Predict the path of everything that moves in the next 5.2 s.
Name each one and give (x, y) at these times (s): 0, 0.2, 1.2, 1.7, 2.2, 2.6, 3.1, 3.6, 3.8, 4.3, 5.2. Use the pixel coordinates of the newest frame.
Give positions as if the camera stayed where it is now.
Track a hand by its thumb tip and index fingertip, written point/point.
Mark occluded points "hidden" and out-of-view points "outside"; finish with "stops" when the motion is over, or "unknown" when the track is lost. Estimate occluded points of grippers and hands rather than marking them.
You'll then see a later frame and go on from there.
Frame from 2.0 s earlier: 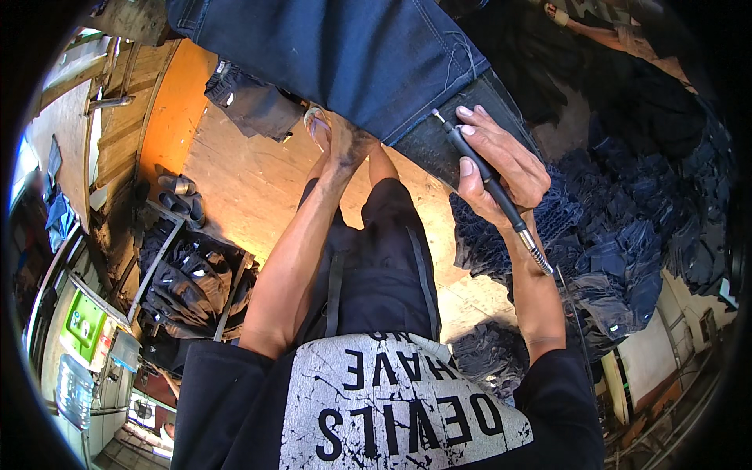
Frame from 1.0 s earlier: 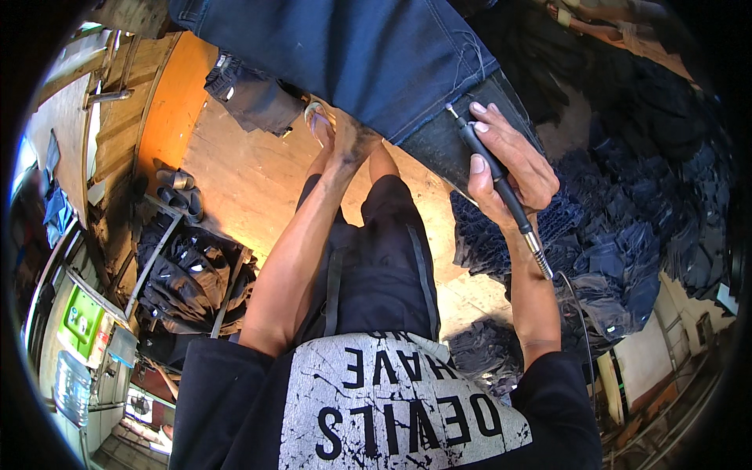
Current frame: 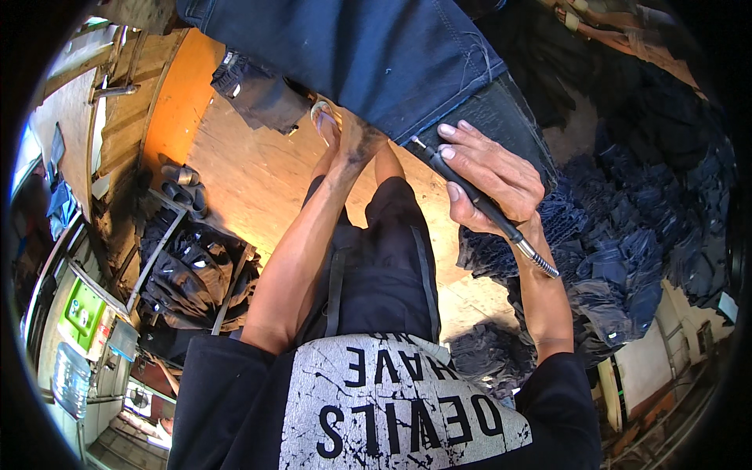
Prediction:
black corded rotary tool: (482, 202) (508, 194) (531, 147) (545, 185) (532, 305) (465, 298) (435, 325) (507, 301) (538, 267) (535, 269) (392, 140)
dark blue denim shorts: (355, 55) (344, 42) (351, 80) (553, 246) (545, 250) (214, 140) (162, 116) (195, 58) stops
dark blue denim shorts: hidden hidden (518, 216) (518, 216) (518, 216) (518, 216) (518, 216) (518, 216) (518, 216) (523, 211) (442, 78)
left hand: (354, 90)/(366, 77) (361, 85)/(367, 70) outside outside (486, 220)/(474, 200) (309, 168)/(308, 158) (199, 98)/(185, 77) (261, 173)/(265, 151) (288, 163)/(292, 139) (558, 255)/(581, 222) outside
right hand: (456, 174)/(446, 152) (485, 156)/(487, 126) (533, 107)/(543, 98) (558, 165)/(568, 157) (537, 283)/(547, 282) (459, 272)/(468, 268) (425, 293)/(435, 289) (518, 273)/(528, 282) (546, 241)/(559, 257) (537, 248)/(554, 264) (349, 121)/(392, 105)

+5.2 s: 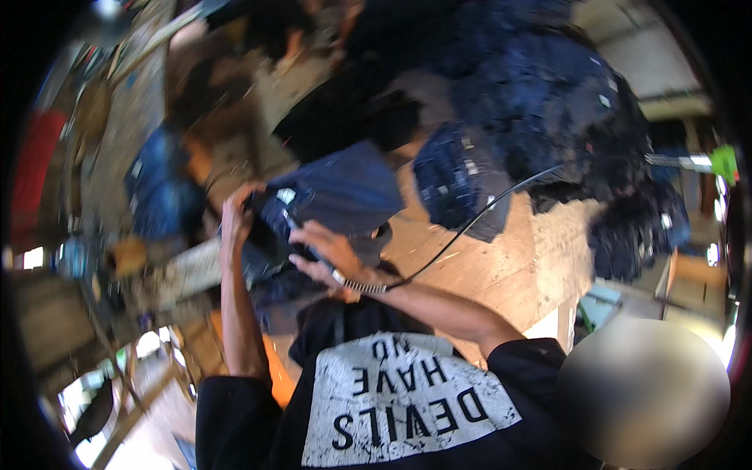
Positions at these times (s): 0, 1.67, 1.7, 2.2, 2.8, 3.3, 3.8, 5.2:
black corded rotary tool: (313, 249) (295, 250) (295, 250) (292, 246) (293, 243) (292, 240) (291, 237) (291, 227)
dark blue denim shorts: (329, 202) (305, 203) (305, 203) (303, 200) (302, 198) (302, 197) (302, 199) (309, 221)
left hand: (250, 209)/(260, 190) (268, 257)/(237, 249) (269, 258)/(238, 250) (266, 255)/(235, 249) (266, 256)/(234, 253) (267, 257)/(233, 251) (265, 257)/(232, 251) (268, 260)/(239, 249)
right hand: (299, 260)/(297, 243) (280, 254)/(268, 247) (281, 254)/(269, 248) (280, 251)/(267, 245) (280, 247)/(267, 241) (280, 245)/(267, 238) (279, 240)/(265, 233) (279, 231)/(268, 223)

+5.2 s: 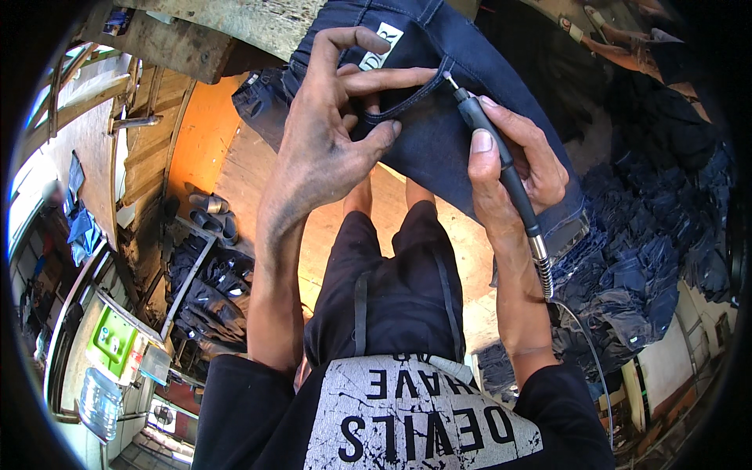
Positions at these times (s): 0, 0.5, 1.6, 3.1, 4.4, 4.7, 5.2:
black corded rotary tool: (506, 168) (511, 162) (564, 186) (515, 263) (526, 259) (520, 263) (537, 260)
dark blue denim shorts: (447, 108) (445, 107) (431, 110) (424, 136) (425, 132) (425, 130) (421, 121)
left hand: (393, 128)/(378, 53) (392, 125)/(387, 54) outside (456, 204)/(449, 188) (453, 202)/(442, 187) (451, 197)/(442, 183) (449, 162)/(431, 155)
right hand: (479, 136)/(483, 104) (481, 125)/(492, 95) (530, 138)/(549, 118) (497, 238)/(496, 222) (507, 232)/(508, 215) (503, 238)/(501, 218) (524, 233)/(524, 215)

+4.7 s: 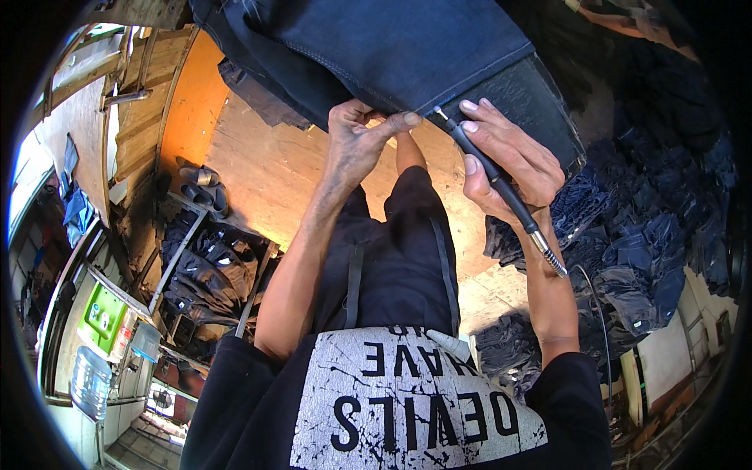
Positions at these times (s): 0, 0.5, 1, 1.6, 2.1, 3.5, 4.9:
black corded rotary tool: (498, 181) (521, 179) (519, 187) (558, 58) (526, 194) (532, 186) (530, 193)
left hand: (416, 119)/(407, 107) (419, 91)/(400, 88) (424, 112)/(403, 88) (436, 138)/(421, 115) (429, 132)/(423, 119) (430, 131)/(425, 120) (409, 116)/(402, 123)
right hand: (475, 151)/(467, 123) (501, 147)/(497, 121) (500, 159)/(493, 130) (508, 33)/(528, 21) (502, 162)/(499, 138) (507, 155)/(506, 129) (506, 166)/(502, 144)

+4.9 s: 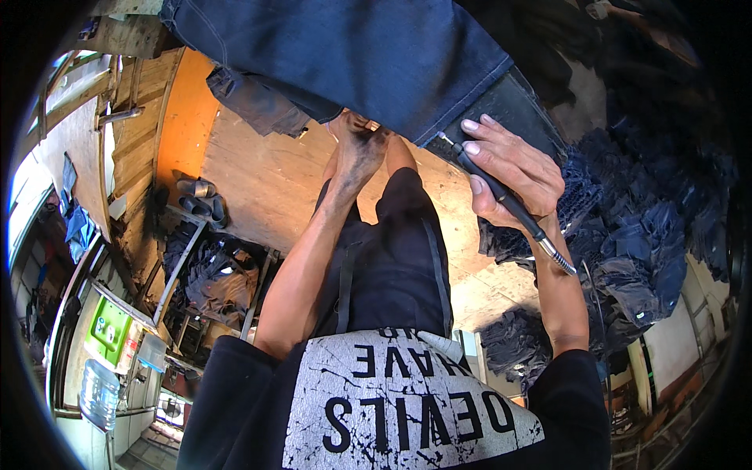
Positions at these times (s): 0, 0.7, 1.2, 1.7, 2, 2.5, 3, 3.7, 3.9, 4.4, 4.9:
black corded rotary tool: (503, 195) (510, 191) (517, 186) (519, 180) (522, 178) (528, 170) (517, 182) (498, 193) (504, 193) (546, 138) (560, 119)
dark blue denim shorts: (353, 63) (354, 65) (350, 64) (349, 63) (351, 63) (350, 63) (353, 68) (355, 68) (352, 65) (296, 22) (358, 23)
left hand: (385, 122)/(378, 130) (386, 115)/(380, 132) (389, 117)/(389, 121) (392, 118)/(380, 111) (391, 116)/(376, 106) (387, 116)/(375, 113) (395, 120)/(380, 109) (394, 123)/(382, 111) (396, 121)/(379, 107) (244, 111)/(220, 86) (222, 28)/(182, 10)
right hand: (477, 169)/(469, 146) (483, 160)/(476, 136) (494, 153)/(488, 128) (495, 150)/(491, 123) (499, 146)/(495, 116) (505, 140)/(507, 108) (493, 153)/(489, 126) (472, 172)/(461, 148) (478, 167)/(470, 146) (506, 94)/(524, 84) (530, 78)/(550, 71)

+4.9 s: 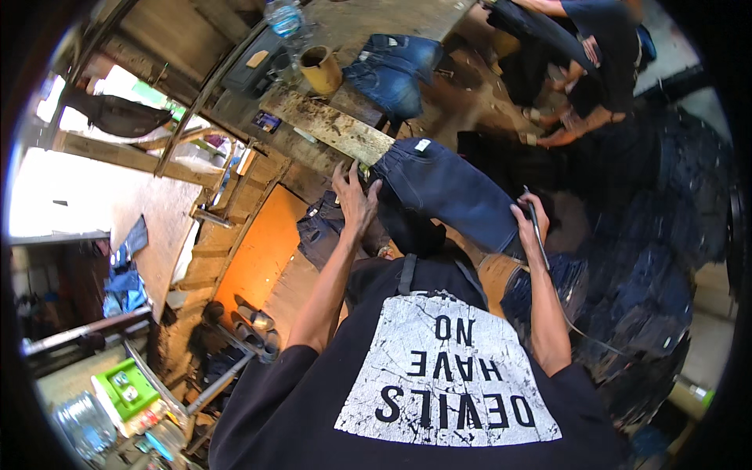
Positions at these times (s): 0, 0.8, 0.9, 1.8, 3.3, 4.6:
black corded rotary tool: (533, 219) (544, 235) (544, 236) (488, 223) (458, 207) (456, 196)
dark blue denim shorts: (444, 194) (457, 205) (457, 208) (446, 187) (435, 178) (433, 173)
left hand: (379, 183)/(357, 161) (381, 186)/(363, 175) (380, 192)/(364, 181) (410, 138)/(390, 123) (422, 203)/(396, 179) (423, 199)/(394, 178)
right hand: (516, 206)/(524, 199) (524, 222)/(530, 218) (525, 225)/(530, 222) (469, 221)/(475, 208) (441, 203)/(435, 193) (442, 195)/(436, 182)

